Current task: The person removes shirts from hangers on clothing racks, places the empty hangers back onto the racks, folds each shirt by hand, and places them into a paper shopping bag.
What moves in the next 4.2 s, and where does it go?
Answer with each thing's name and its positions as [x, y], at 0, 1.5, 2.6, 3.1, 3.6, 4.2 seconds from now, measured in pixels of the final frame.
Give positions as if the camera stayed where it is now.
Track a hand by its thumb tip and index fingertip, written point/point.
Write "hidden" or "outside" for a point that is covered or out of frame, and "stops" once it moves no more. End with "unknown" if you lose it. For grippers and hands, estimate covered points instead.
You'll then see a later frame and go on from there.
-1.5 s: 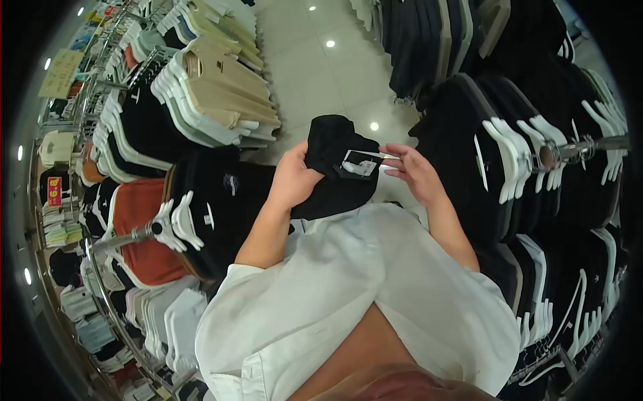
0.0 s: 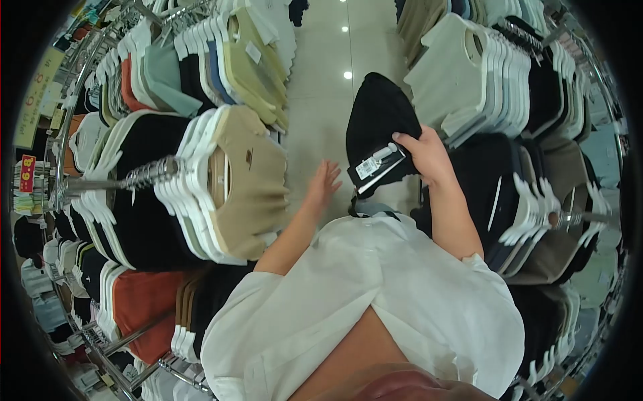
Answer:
black shirt: [382, 130] [360, 18] outside outside outside outside
left hand: [321, 160]/[330, 160] [337, 13]/[343, 14] outside outside outside outside
right hand: [396, 135]/[390, 131] [388, 22]/[382, 26] outside outside outside outside

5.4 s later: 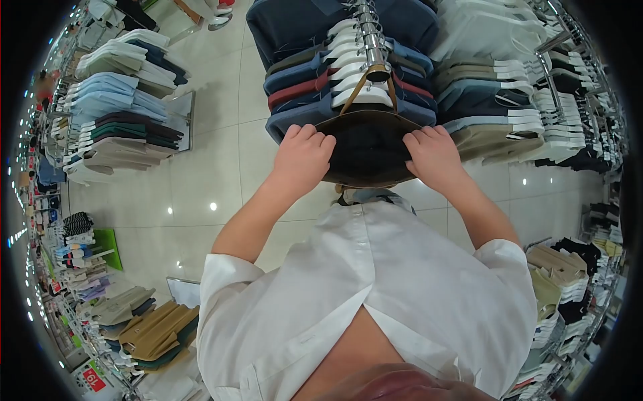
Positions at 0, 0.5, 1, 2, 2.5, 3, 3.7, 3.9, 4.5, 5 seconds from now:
left hand: [321, 161]/[328, 145] [329, 151]/[331, 147] [325, 151]/[341, 124] [442, 264]/[454, 177] [525, 272]/[535, 225] [559, 246]/[562, 221] [585, 205]/[584, 191] [589, 204]/[588, 191] [603, 226]/[603, 218] [608, 217]/[607, 214]
right hand: [412, 160]/[411, 146] [399, 158]/[399, 153] [399, 153]/[395, 132] [432, 251]/[460, 179] [519, 267]/[540, 227] [552, 241]/[564, 224] [581, 202]/[585, 194] [586, 201]/[589, 193] [601, 222]/[602, 218] [604, 215]/[606, 216]

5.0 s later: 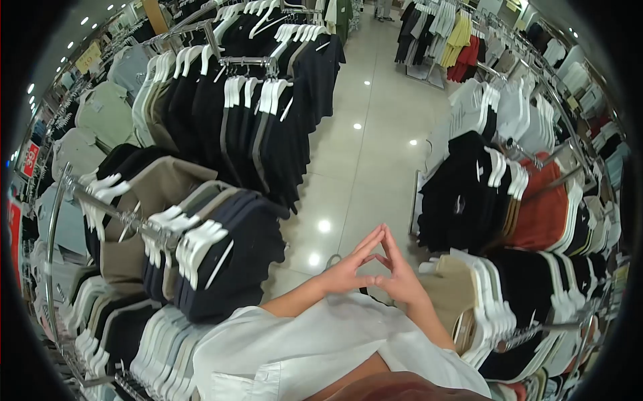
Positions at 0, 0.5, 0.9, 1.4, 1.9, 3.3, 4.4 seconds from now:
black shirt: [206, 112] [206, 112] [206, 112] [206, 112] [206, 112] [215, 93] [260, 77]
white plastic hanger: [209, 58] [209, 58] [209, 58] [209, 58] [209, 58] [210, 59] [251, 46]
left hand: [377, 283]/[383, 231] [357, 176]/[348, 142] [349, 116]/[329, 98] [320, 76]/[308, 64] [287, 72]/[270, 57] [274, 67]/[265, 58] [281, 66]/[266, 55]
right hand: [369, 282]/[387, 228] [349, 179]/[351, 142] [344, 124]/[330, 99] [327, 77]/[308, 65] [277, 61]/[266, 53] [234, 50]/[231, 51] [279, 51]/[279, 52]

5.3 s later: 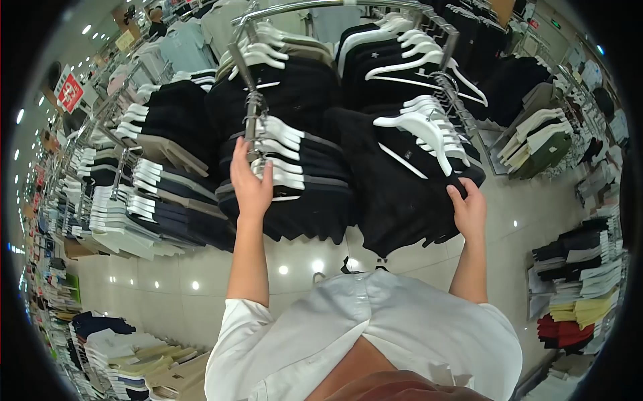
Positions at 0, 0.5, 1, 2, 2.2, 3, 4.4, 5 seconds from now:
black shirt: [400, 185] [459, 227] [409, 247] [332, 260] [316, 259] [302, 239] [270, 259] [279, 253]
white plastic hanger: [417, 135] [441, 209] [411, 231] [339, 240] [329, 239] [292, 192] [334, 48] [261, 76]
left hand: [270, 162]/[247, 140] [409, 228]/[408, 192] [391, 247]/[387, 240] [290, 271]/[288, 256] [267, 272]/[267, 257] [265, 268]/[264, 259] [253, 267]/[249, 257] [261, 269]/[257, 261]
right hand: [448, 186]/[455, 183] [488, 223]/[492, 212] [455, 239]/[450, 215] [367, 238]/[367, 227] [369, 230]/[373, 221] [352, 187]/[344, 182] [365, 61]/[362, 64] [273, 69]/[281, 67]

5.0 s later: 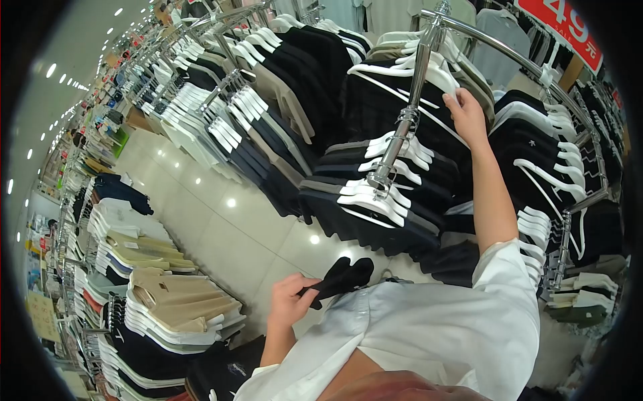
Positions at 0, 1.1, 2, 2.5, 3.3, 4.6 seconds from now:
black shirt: [340, 279] [324, 275] [356, 284] [387, 305] [375, 313] [333, 307]
white plastic hanger: [420, 85] [428, 103] stops
left hand: [316, 289]/[318, 282] [307, 279]/[311, 272] [307, 271]/[304, 259] [335, 287]/[330, 287] [369, 298]/[364, 299] [332, 295]/[332, 291]
right hand: [445, 96]/[451, 97] [353, 291]/[348, 273] [411, 284]/[419, 267] [440, 289]/[451, 286] [390, 293]/[395, 293] [345, 313]/[361, 290]

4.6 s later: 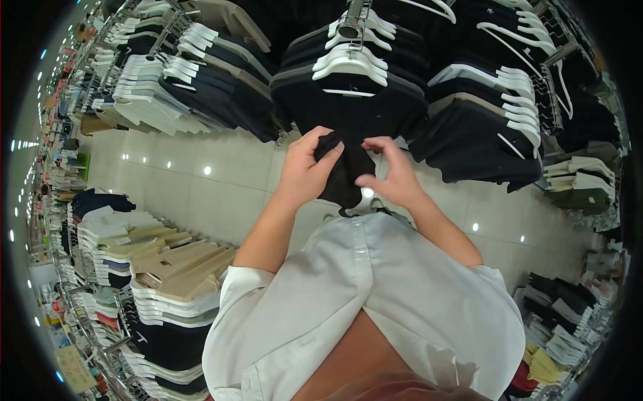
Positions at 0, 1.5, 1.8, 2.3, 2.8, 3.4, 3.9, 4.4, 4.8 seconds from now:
black shirt: [344, 168] [348, 188] [357, 196] [354, 205] [332, 189] [363, 186] [367, 219] [350, 199] [363, 187]
left hand: [339, 145]/[337, 142] [328, 191]/[333, 190] [343, 218]/[346, 217] [341, 217]/[341, 209] [259, 156]/[301, 129] [270, 206]/[338, 197] [264, 201]/[334, 198] [278, 156]/[324, 170] [284, 150]/[298, 150]
right hand: [359, 177]/[367, 145] [393, 155]/[389, 146] [385, 158]/[381, 152] [372, 199]/[367, 191] [377, 184]/[360, 178] [404, 118]/[389, 121] [391, 159]/[346, 153] [363, 158]/[332, 169] [376, 146]/[345, 147]

